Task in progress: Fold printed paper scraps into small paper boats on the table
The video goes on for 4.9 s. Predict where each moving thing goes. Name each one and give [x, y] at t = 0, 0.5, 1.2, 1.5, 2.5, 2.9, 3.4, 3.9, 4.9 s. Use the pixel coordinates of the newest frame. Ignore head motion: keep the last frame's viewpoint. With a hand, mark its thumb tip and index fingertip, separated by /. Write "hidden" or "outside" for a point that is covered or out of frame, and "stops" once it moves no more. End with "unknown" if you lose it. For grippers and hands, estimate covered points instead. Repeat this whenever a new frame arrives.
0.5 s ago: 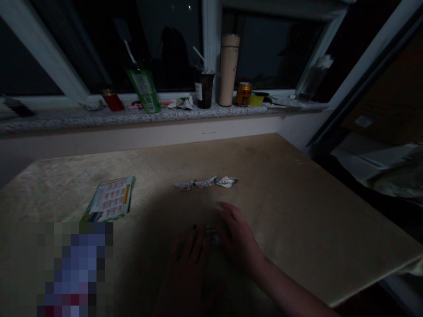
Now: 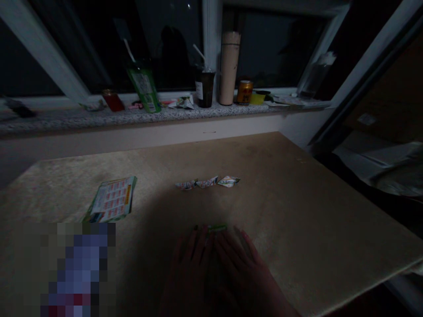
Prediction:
left hand: [207, 276]/[214, 238] [214, 279]/[214, 238] [213, 275]/[215, 237] [199, 267]/[202, 235] [179, 275]/[206, 247] [180, 277]/[211, 247] [180, 274]/[211, 252] [178, 278]/[213, 254] [196, 302]/[211, 249]
right hand: [222, 281]/[212, 245] [222, 288]/[213, 246] [212, 289]/[212, 251] [212, 289]/[212, 251] [217, 282]/[212, 252] [218, 281]/[212, 251] [219, 281]/[211, 252] [220, 279]/[212, 251] [222, 276]/[212, 252]

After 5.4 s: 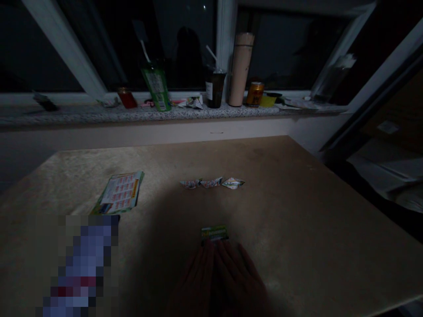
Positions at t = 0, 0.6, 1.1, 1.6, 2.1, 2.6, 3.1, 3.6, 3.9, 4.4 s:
left hand: [217, 287]/[215, 253] [212, 278]/[220, 250] [231, 278]/[218, 232] [228, 277]/[216, 234] [221, 274]/[215, 235] [209, 271]/[213, 241] [200, 272]/[209, 242] [201, 269]/[209, 243] [215, 263]/[211, 230] [205, 247]/[209, 230]
right hand: [216, 282]/[211, 255] [218, 289]/[211, 245] [227, 280]/[211, 246] [225, 278]/[212, 242] [224, 279]/[215, 236] [226, 283]/[218, 236] [225, 282]/[221, 238] [226, 259]/[219, 235] [212, 251]/[203, 221] [212, 247]/[203, 220]

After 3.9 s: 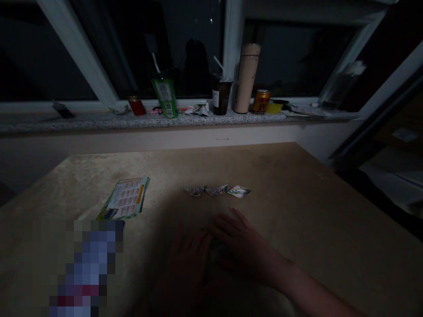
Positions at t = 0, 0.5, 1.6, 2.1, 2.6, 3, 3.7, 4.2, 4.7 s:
green and white folded paper scrap: [216, 247] [215, 245] [217, 246] [215, 242] [217, 238] [218, 234] [217, 232] stops
left hand: [220, 278]/[216, 241] [210, 258]/[214, 241] [208, 263]/[217, 254] [204, 240]/[215, 232] [194, 239]/[215, 228] [210, 279]/[222, 237] [215, 292]/[222, 238] [216, 295]/[219, 237] [213, 297]/[221, 241]
right hand: [218, 264]/[208, 230] [217, 260]/[208, 230] [221, 254]/[216, 253] [220, 257]/[215, 259] [226, 245]/[220, 248] [232, 252]/[226, 248] [225, 241]/[225, 233] [221, 228]/[224, 226] [220, 230]/[223, 224]

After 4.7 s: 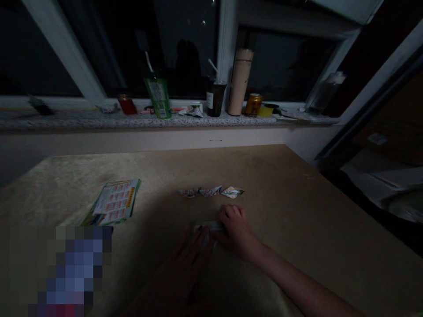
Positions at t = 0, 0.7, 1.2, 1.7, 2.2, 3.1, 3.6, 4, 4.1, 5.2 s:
left hand: [208, 300]/[216, 243] [211, 306]/[217, 244] [210, 296]/[217, 241] [210, 298]/[216, 242] [203, 304]/[215, 246] [206, 304]/[219, 250] [204, 309]/[217, 250] [205, 307]/[218, 251] [205, 307]/[218, 252] [204, 306]/[216, 247]
right hand: [214, 232]/[218, 225] [217, 225]/[219, 222] [215, 226]/[218, 220] [215, 225]/[218, 220] [215, 226]/[218, 220] [216, 226]/[219, 221] [216, 225]/[219, 222] [216, 225]/[218, 222] [217, 225]/[219, 223] [222, 261]/[211, 235]

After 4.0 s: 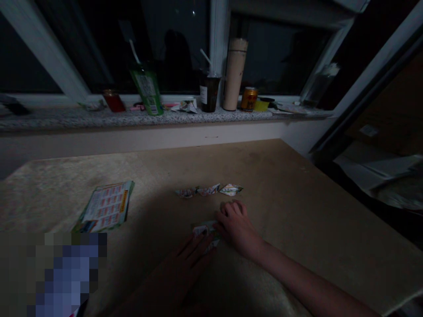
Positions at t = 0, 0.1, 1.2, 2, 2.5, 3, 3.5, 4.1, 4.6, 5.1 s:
left hand: [208, 309]/[219, 251] [208, 309]/[219, 252] [206, 308]/[216, 248] [203, 307]/[215, 246] [205, 307]/[216, 247] [205, 309]/[217, 247] [205, 308]/[218, 248] [205, 309]/[218, 250] [203, 309]/[217, 250] [201, 304]/[218, 254]
right hand: [216, 224]/[217, 221] [216, 224]/[218, 222] [223, 261]/[211, 236] [226, 286]/[214, 242] [227, 285]/[215, 243] [223, 274]/[216, 245] [226, 270]/[215, 244] [227, 266]/[218, 240] [226, 263]/[218, 242] [231, 261]/[221, 248]

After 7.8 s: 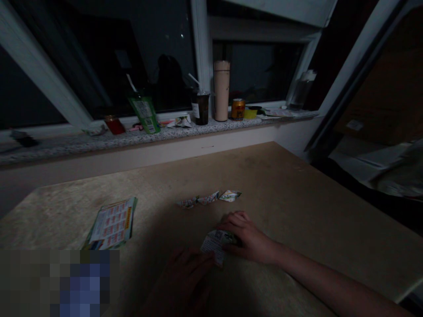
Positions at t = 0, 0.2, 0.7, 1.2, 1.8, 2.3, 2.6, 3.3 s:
green and white folded paper scrap: [217, 244] [217, 246] [220, 247] [218, 247] [216, 249] [212, 241] [210, 243] [207, 240]
left hand: [199, 282]/[216, 262] [200, 279]/[214, 247] [202, 288]/[214, 251] [203, 287]/[214, 247] [205, 268]/[214, 253] [195, 254]/[208, 237] [197, 260]/[205, 238] [203, 292]/[218, 263]
right hand: [224, 250]/[215, 232] [224, 248]/[212, 236] [226, 243]/[214, 239] [227, 275]/[216, 248] [225, 283]/[218, 258] [217, 252]/[221, 250] [213, 241]/[215, 239] [213, 237]/[207, 233]

